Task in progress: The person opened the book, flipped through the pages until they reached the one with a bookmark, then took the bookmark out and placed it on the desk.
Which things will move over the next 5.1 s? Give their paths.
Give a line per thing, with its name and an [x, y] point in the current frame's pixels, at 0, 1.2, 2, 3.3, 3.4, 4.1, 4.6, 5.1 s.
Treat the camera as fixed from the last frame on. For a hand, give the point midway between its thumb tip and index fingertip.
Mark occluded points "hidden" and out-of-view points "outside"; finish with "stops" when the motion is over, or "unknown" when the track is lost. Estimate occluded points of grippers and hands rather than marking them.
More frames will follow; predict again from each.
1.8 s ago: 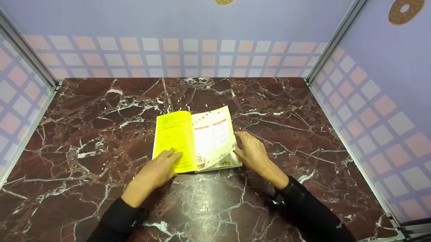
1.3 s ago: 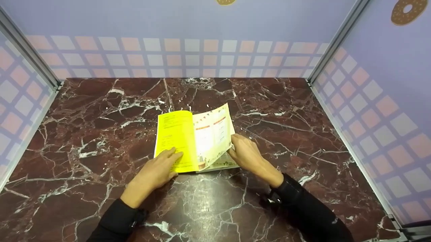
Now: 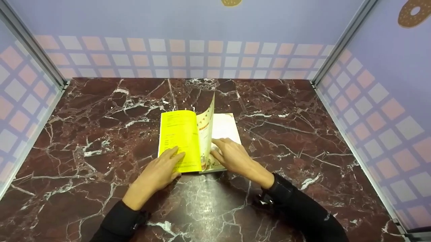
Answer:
left hand: [180, 160] [167, 166] [161, 162] [171, 153] [172, 154] [181, 159] stops
right hand: [208, 142] [194, 150] [191, 155] [188, 159] [188, 159] [187, 160] [187, 160] [187, 164]

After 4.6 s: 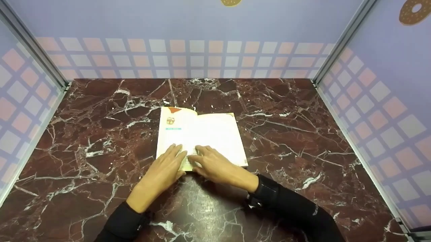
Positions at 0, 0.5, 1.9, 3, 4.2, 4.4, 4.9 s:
right hand: [188, 160] [188, 164] [194, 164] [237, 157] stops

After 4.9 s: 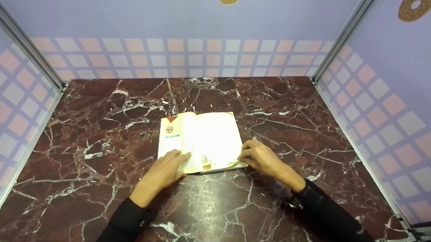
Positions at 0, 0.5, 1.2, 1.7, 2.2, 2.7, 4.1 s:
right hand: [237, 159] [236, 158] [236, 154] [239, 141] [233, 135] [225, 138] [205, 144]

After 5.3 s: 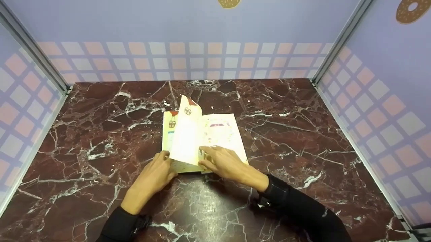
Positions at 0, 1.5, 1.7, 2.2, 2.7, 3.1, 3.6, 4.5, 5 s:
left hand: [171, 165] [160, 159] [157, 157] [165, 154] [186, 157] [186, 161] stops
right hand: [197, 152] [194, 159] [194, 159] [193, 162] [194, 163] [194, 165] [195, 167] [207, 168] [225, 157]

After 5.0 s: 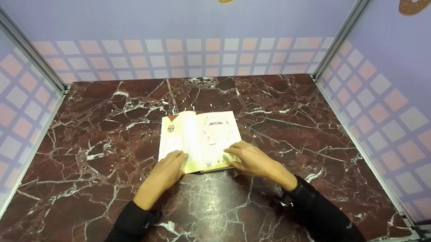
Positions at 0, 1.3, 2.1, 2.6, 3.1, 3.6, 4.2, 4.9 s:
right hand: [224, 155] [236, 156] [235, 157] [236, 155] [238, 155] [236, 151] [235, 136] [229, 142]

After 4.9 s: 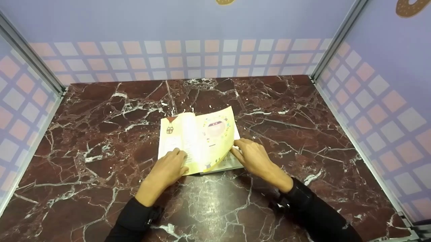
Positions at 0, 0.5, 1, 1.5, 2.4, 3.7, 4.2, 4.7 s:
left hand: [184, 161] [184, 160] [184, 158] [181, 159] [167, 153] [170, 138] [187, 157] [184, 159]
right hand: [228, 144] [223, 146] [211, 144] [204, 149] [200, 157] [196, 167] stops

